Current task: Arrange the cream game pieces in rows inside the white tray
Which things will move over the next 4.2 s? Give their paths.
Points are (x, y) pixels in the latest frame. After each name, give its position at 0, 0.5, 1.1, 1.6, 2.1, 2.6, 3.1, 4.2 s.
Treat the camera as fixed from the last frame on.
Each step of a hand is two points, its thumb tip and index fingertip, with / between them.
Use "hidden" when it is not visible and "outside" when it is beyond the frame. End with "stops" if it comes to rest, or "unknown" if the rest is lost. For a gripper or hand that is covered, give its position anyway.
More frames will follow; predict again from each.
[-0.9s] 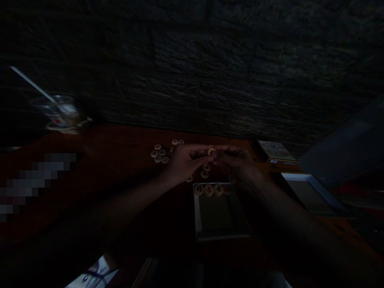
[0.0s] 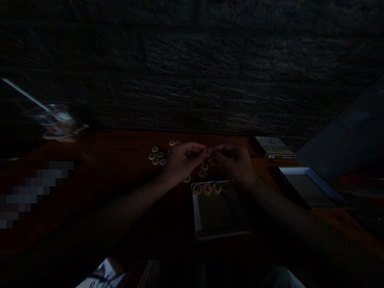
left hand: (208, 153)/(208, 150) (210, 155)/(211, 150) (210, 151)/(210, 148) (212, 159)/(210, 147) (209, 149)/(209, 141) (209, 150)/(209, 140) (210, 149)/(209, 148) (208, 147)/(209, 142)

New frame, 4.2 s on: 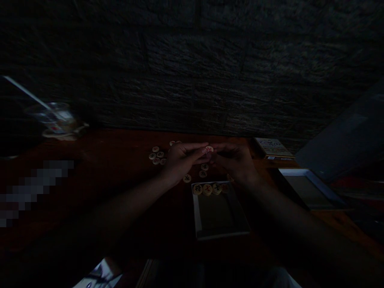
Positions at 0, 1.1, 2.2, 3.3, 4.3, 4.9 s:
left hand: (209, 148)/(210, 143) (209, 150)/(208, 145) (210, 149)/(209, 140) (211, 152)/(213, 151) (212, 157)/(212, 154) (211, 154)/(212, 155)

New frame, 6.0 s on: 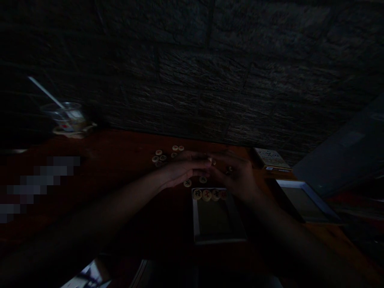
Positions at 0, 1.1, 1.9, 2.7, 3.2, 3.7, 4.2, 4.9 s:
left hand: (214, 163)/(215, 160) (213, 162)/(214, 160) (212, 160)/(214, 161) (212, 160)/(214, 160) (214, 165)/(214, 155) stops
right hand: (210, 168)/(207, 156) (208, 168)/(206, 154) (208, 169)/(204, 156) (211, 167)/(206, 157) (208, 161)/(210, 157) (210, 158)/(210, 158) (209, 163)/(210, 158) (208, 161)/(209, 157)

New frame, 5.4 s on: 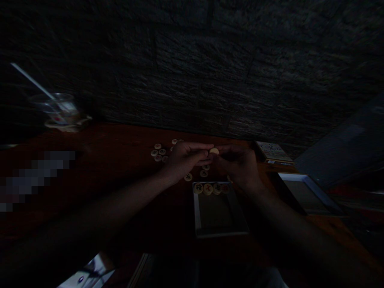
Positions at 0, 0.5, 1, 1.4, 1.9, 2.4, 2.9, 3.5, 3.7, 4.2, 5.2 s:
round cream game piece with red character: (214, 152) (211, 151) (211, 150) (214, 149) (213, 150) (212, 155) (210, 156) (213, 160) (220, 159) hidden hidden
left hand: (213, 153)/(215, 146) (214, 154)/(213, 144) (213, 152)/(213, 145) (213, 148)/(214, 146) (214, 151)/(217, 146) (218, 156)/(218, 150) (213, 155)/(210, 141) (215, 157)/(212, 145) (209, 151)/(211, 147) (218, 163)/(220, 161) (212, 150)/(214, 152)
right hand: (209, 157)/(212, 151) (210, 157)/(210, 149) (212, 156)/(210, 150) (213, 155)/(213, 150) (214, 156)/(212, 148) (212, 161)/(212, 154) (214, 162)/(205, 155) (214, 163)/(207, 159) (226, 163)/(220, 160) (237, 194)/(228, 190) (235, 183)/(228, 175)

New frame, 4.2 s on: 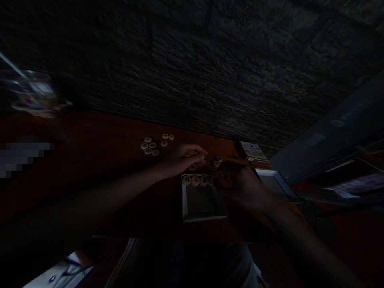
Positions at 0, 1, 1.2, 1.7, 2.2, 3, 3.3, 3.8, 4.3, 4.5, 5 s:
left hand: (206, 157)/(208, 156) (201, 145)/(203, 147) (182, 124)/(187, 132) (166, 112)/(173, 118) (161, 118)/(167, 123) (155, 127)/(144, 135) (160, 132)/(152, 138) (174, 144)/(174, 144) (177, 147)/(181, 146) (168, 136)/(172, 137) (164, 136)/(168, 138)
right hand: (220, 186)/(213, 182) (219, 175)/(214, 168) (211, 144)/(206, 141) (210, 144)/(206, 143) (208, 146)/(204, 145) unknown

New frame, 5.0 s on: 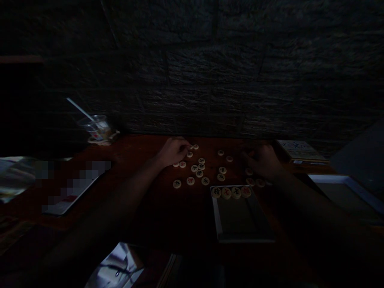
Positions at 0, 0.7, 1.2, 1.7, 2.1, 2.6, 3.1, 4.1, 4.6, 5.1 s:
round cream game piece: (252, 166) (252, 166) (252, 166) (252, 166) (252, 166) (251, 165) (232, 155) (229, 158) stops
left hand: (188, 148)/(192, 149) (183, 142)/(189, 142) (174, 147)/(180, 145) (188, 150)/(191, 152) (194, 135)/(197, 132) (202, 145)/(207, 144) (223, 152)/(224, 151) (228, 164)/(230, 159) (228, 158)/(230, 156) (230, 163)/(232, 157)
right hand: (242, 152)/(236, 152) (239, 154)/(234, 153) (239, 155)/(234, 156) (245, 148)/(241, 148) (254, 147)/(250, 152) (251, 166)/(249, 167) (232, 155)/(229, 151) (228, 158)/(228, 162) stops

